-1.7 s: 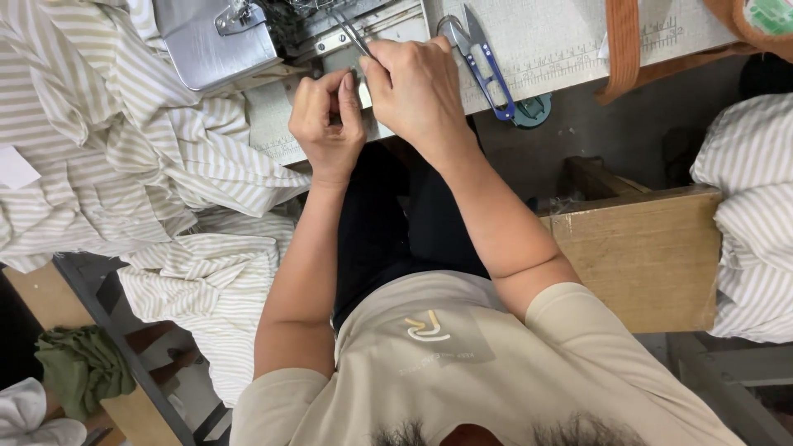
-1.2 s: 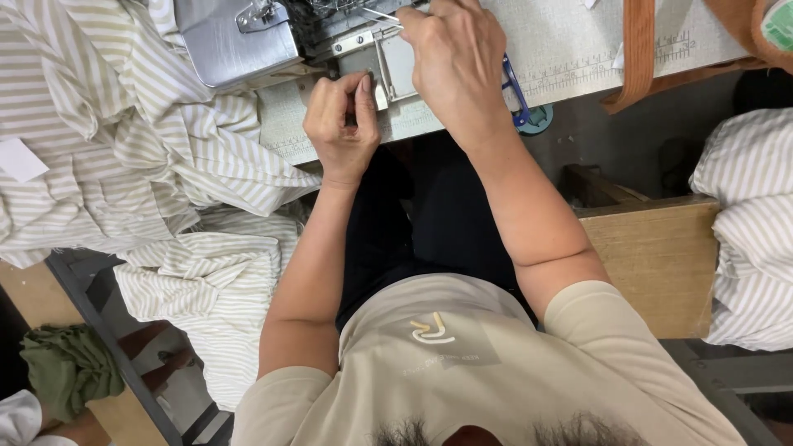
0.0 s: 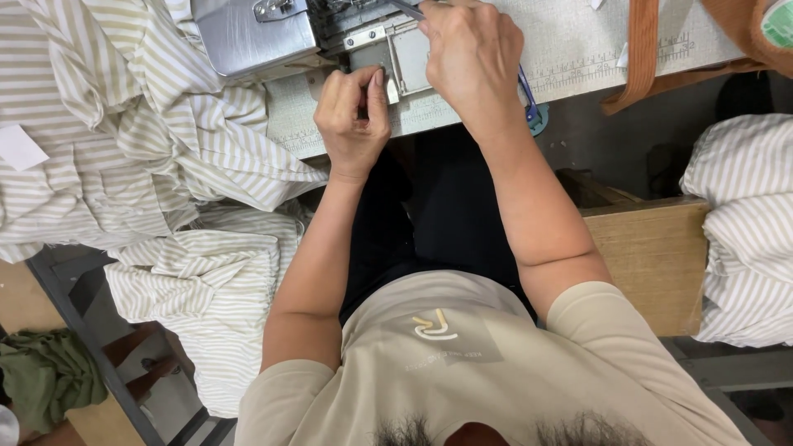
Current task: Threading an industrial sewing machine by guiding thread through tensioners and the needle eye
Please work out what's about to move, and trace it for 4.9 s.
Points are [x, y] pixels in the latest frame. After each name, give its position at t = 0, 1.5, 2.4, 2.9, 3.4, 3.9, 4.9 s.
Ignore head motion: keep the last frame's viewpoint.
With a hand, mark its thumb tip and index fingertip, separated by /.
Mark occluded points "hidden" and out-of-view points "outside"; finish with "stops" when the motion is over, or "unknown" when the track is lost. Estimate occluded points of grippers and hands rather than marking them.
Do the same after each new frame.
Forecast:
metal tweezers: [411, 11] [383, 21] [384, 16] [378, 18] [370, 20] stops
right hand: [427, 26]/[423, 14] [416, 15]/[398, 26] [412, 13]/[398, 20] [410, 18]/[386, 16] [401, 18]/[386, 21] stops

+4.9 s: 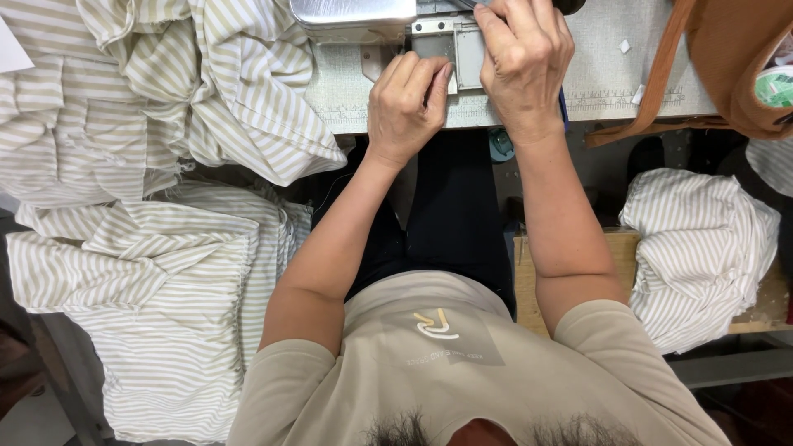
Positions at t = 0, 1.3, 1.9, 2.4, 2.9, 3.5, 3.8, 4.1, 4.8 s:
metal tweezers: [468, 5] [473, 5] [457, 5] [447, 4] [465, 12] [467, 48] [463, 65] [461, 75] [473, 92]
left hand: [445, 65]/[444, 70] [445, 65]/[444, 69] [444, 67]/[442, 70] [439, 69]/[439, 73] [435, 66]/[436, 70] [430, 56]/[424, 35] [428, 55]/[418, 31] [421, 58]/[424, 46] [405, 80]/[422, 93]
right hand: [500, 7]/[484, 14] [507, 13]/[487, 14] [493, 17]/[475, 7] [491, 22]/[470, 17] [479, 21]/[468, 11] [476, 57]/[471, 45] [471, 74]/[468, 64] [467, 82]/[465, 72] [473, 97]/[475, 85]

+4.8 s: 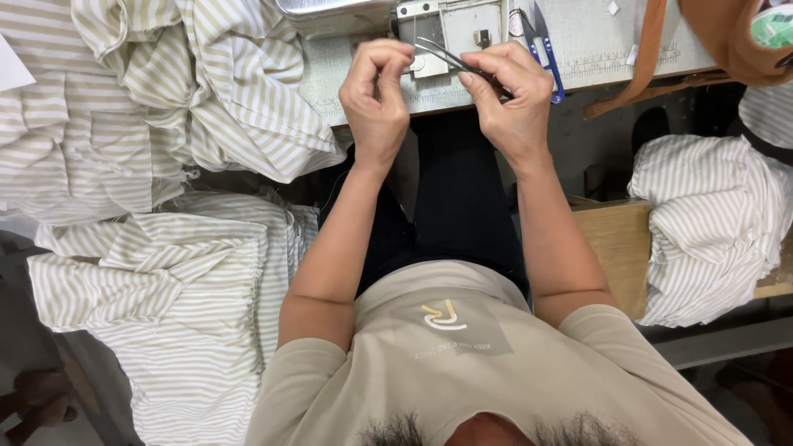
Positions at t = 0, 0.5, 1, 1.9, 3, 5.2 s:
metal tweezers: [461, 64] [460, 82] [450, 84] [444, 8] outside hidden
thin white thread: [414, 37] [408, 48] [410, 40] [402, 22] hidden hidden
left hand: [392, 58]/[409, 69] [402, 65]/[415, 66] [402, 60]/[415, 61] [324, 45]/[327, 50] stops
right hand: [462, 70]/[462, 56] [456, 86]/[459, 73] [450, 87]/[452, 76] [450, 10]/[442, 25] outside/[417, 1] outside

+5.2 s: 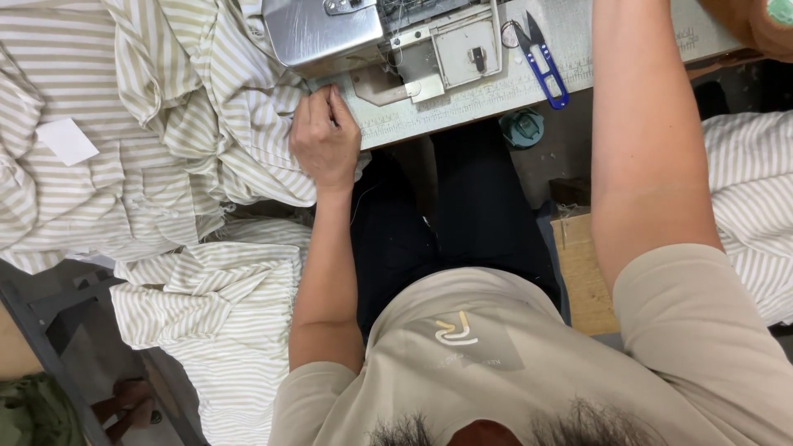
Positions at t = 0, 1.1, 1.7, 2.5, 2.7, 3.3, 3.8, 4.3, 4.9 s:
metal tweezers: hidden hidden hidden [427, 65] [421, 67] [425, 63] [425, 54] [419, 51] [401, 37]
left hand: [328, 90]/[330, 93] [328, 92]/[331, 97] [330, 100]/[334, 105] [346, 95]/[341, 93] stops

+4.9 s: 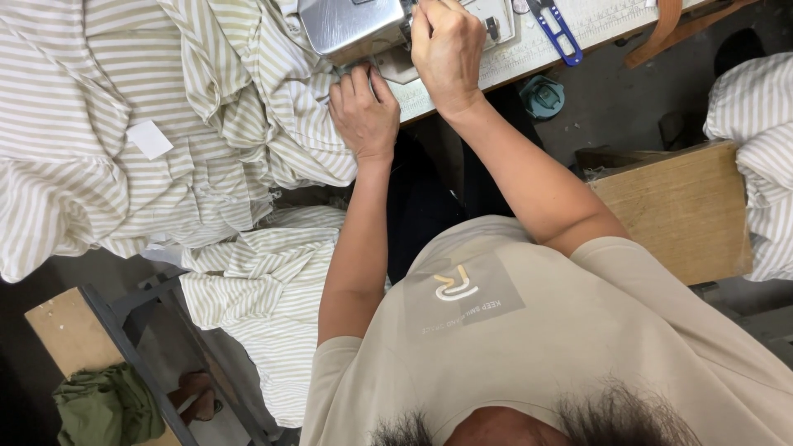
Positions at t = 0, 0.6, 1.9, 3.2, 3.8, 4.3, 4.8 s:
metal tweezers: [418, 5] [411, 3] [413, 3] outside outside outside outside
right hand: [423, 5]/[429, 36] [418, 7]/[422, 36] [416, 11]/[416, 7] [419, 7]/[420, 15] [418, 5]/[423, 9] outside/[431, 19] outside/[446, 22]

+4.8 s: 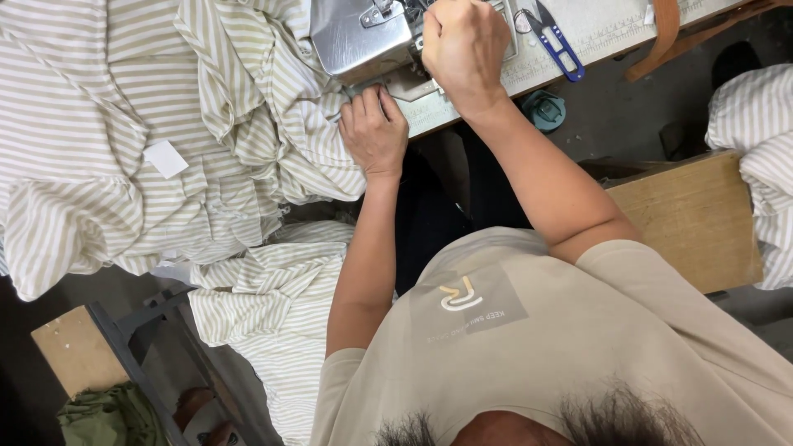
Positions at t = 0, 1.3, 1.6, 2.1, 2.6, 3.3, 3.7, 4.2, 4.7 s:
metal tweezers: [424, 5] [420, 7] [419, 7] [428, 14] [467, 55] [463, 61] [424, 45] [421, 43] [457, 55]
left hand: [379, 89]/[379, 92] [378, 90]/[379, 93] [378, 89]/[378, 93] [379, 90]/[379, 94] [398, 76]/[392, 64] [400, 78]/[402, 66] [407, 84]/[414, 77] [412, 84]/[420, 73] [427, 61]/[413, 51]
right hand: [446, 17]/[451, 42] [426, 10]/[438, 18] [435, 9]/[443, 27] [453, 28]/[462, 58] [473, 64]/[469, 81] [470, 72]/[489, 99] [427, 49]/[445, 68] [427, 48]/[443, 65] [459, 63]/[466, 82]

